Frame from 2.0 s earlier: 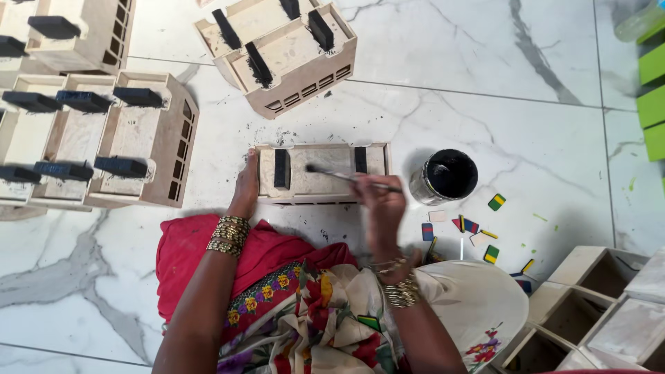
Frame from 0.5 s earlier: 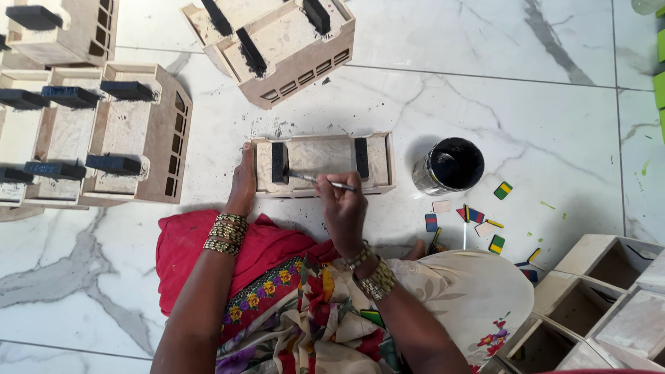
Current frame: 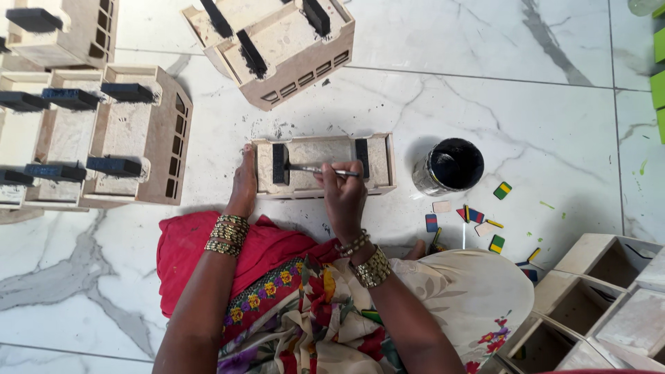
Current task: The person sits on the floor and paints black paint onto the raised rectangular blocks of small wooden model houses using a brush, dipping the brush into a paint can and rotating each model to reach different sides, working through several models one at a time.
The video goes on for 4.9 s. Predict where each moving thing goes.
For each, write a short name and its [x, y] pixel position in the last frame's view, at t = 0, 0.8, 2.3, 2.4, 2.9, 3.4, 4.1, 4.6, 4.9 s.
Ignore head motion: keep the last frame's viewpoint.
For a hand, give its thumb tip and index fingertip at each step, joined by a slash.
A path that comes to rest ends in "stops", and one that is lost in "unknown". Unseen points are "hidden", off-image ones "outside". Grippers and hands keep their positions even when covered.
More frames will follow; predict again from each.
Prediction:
paintbrush: [322, 170] [320, 155] [493, 160] [507, 167] [372, 169] [299, 174] [301, 187] [305, 191] [284, 198]
wooden model with two black blocks: [320, 166] [317, 164] [321, 160] [322, 162] [327, 159] [333, 159] stops
left hand: [247, 146]/[265, 153] [243, 143]/[258, 150] [240, 164]/[264, 154] [242, 162]/[267, 155] [252, 157]/[273, 148] [262, 153]/[281, 157] [260, 153]/[279, 162] [260, 154]/[282, 158] [259, 154]/[280, 153]
right hand: [327, 166]/[333, 168] [327, 151]/[332, 153] [505, 161]/[515, 164] [522, 173]/[528, 173] [387, 174]/[392, 169] [301, 173]/[299, 173] [307, 195]/[304, 192] [312, 200]/[309, 199] [291, 204]/[286, 203]

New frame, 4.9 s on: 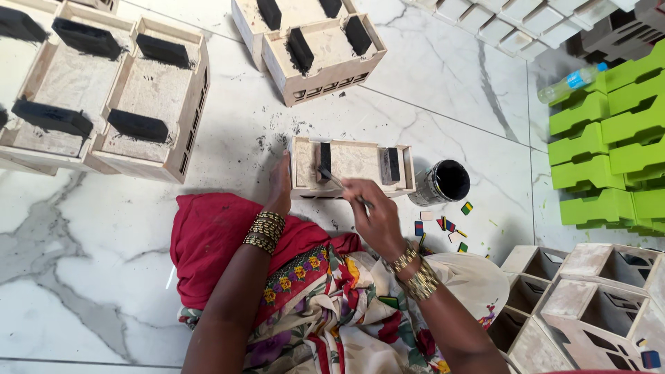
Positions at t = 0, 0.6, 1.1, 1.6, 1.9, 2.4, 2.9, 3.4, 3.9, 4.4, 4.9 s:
paintbrush: [345, 188] [391, 199] [485, 198] [479, 197] [465, 185] [474, 191] [478, 177] [420, 155] [413, 169] [413, 167] [433, 187]
wooden model with two black blocks: [351, 168] [350, 169] [320, 153] [313, 135] [327, 137] [326, 137] [328, 142] [330, 142] stops
left hand: [284, 149]/[299, 151] [284, 147]/[297, 150] [284, 106]/[266, 133] [312, 84]/[281, 93] [338, 96]/[300, 101] [337, 95]/[298, 95] [365, 111]/[322, 100] [374, 122]/[331, 97] [377, 128]/[333, 106] stops
right hand: [350, 195]/[349, 193] [397, 208]/[398, 207] [493, 205]/[499, 205] [485, 201]/[490, 201] [465, 186]/[469, 185] [477, 195]/[483, 195] [498, 190]/[505, 186] [425, 161]/[433, 158] [422, 171]/[426, 174] [417, 173]/[420, 175] [444, 190]/[447, 193]

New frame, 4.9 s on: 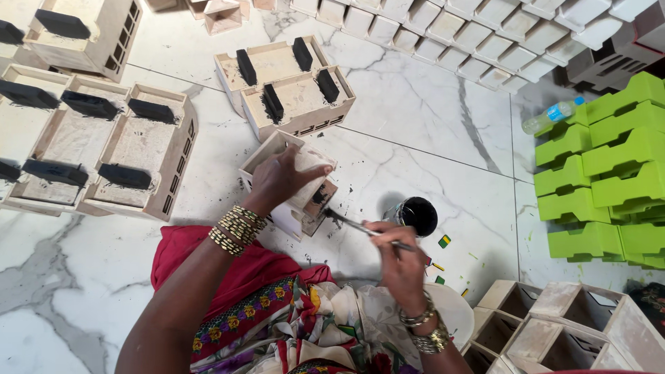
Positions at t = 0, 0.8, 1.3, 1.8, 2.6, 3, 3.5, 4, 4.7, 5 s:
paintbrush: [369, 231] [434, 220] [444, 225] [453, 238] [360, 207] [359, 199] [350, 209] [351, 205] [371, 191] [378, 195]
left hand: [328, 173]/[296, 154] [311, 156]/[280, 154] [320, 159]/[282, 162] [325, 157]/[290, 152] [334, 159]/[300, 152] [336, 161]/[301, 154] [337, 162]/[302, 152] stops
right hand: [381, 234]/[381, 237] [435, 221]/[440, 221] [452, 228]/[459, 229] [470, 248]/[474, 248] [373, 212]/[374, 212] [367, 202]/[367, 203] [360, 212]/[359, 215] [357, 207]/[356, 211] [380, 197]/[379, 198] [384, 200]/[385, 201]

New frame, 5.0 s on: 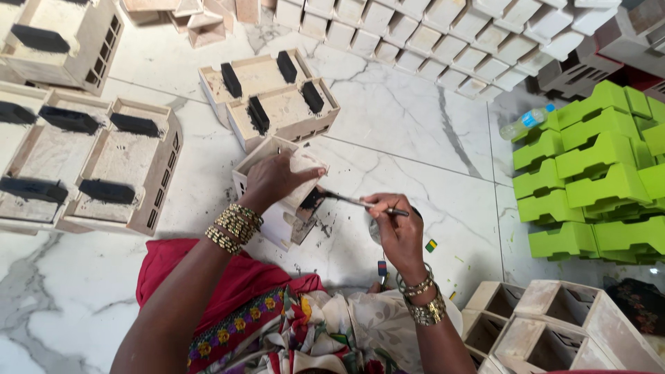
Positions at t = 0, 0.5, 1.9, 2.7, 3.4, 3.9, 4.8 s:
paintbrush: [364, 204] [349, 207] [345, 223] [348, 223] [445, 223] [416, 223] [433, 223]
left hand: [324, 176]/[289, 164] [325, 175]/[291, 164] [326, 174]/[292, 159] [324, 173]/[290, 160] [319, 172]/[291, 161] [305, 166]/[273, 162] [314, 164]/[291, 154]
right hand: [371, 208]/[371, 208] [359, 211]/[360, 211] [355, 225]/[355, 228] [359, 223]/[358, 226] [450, 229]/[457, 228] [417, 223]/[421, 223] [450, 234]/[455, 231]

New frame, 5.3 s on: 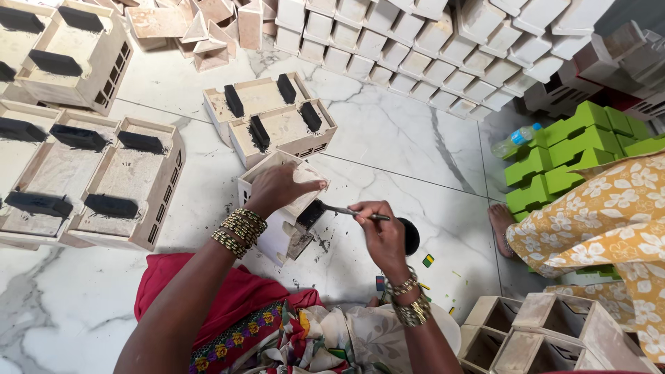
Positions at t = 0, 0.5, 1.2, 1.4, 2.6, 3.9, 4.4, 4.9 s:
paintbrush: [353, 212] [360, 206] [368, 215] [359, 214] [341, 226] [354, 220] [335, 221] [342, 233]
right hand: [362, 215]/[364, 215] [363, 209]/[365, 210] [372, 216]/[375, 217] [367, 219]/[370, 219] [345, 229]/[344, 233] [360, 223]/[359, 225] [341, 225]/[341, 228] [354, 233]/[355, 236]

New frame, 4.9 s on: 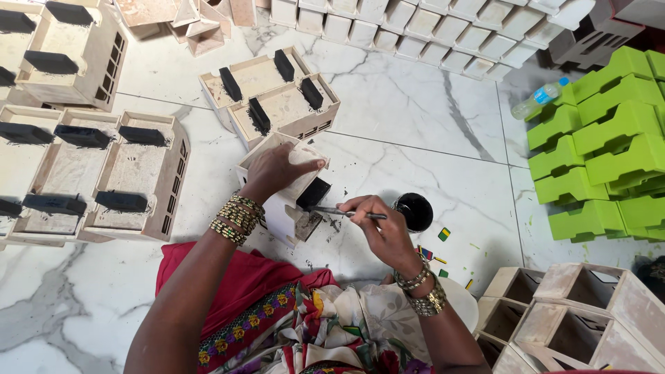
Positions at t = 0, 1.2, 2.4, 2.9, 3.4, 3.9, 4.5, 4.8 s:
paintbrush: [347, 213] [333, 206] [330, 206] [357, 188] [359, 196] [334, 196] [316, 212] [316, 209]
left hand: [323, 167]/[294, 156] [321, 172]/[292, 160] [320, 171]/[293, 162] [321, 172]/[297, 157] [318, 169]/[293, 161] [315, 167]/[290, 160] [315, 138]/[284, 133] [317, 138]/[282, 136]
right hand: [360, 211]/[361, 215] [338, 208]/[338, 209] [338, 208]/[338, 209] [363, 187]/[365, 189] [362, 197]/[363, 200] [339, 201]/[339, 200] [343, 238]/[337, 241] [332, 243]/[335, 245]

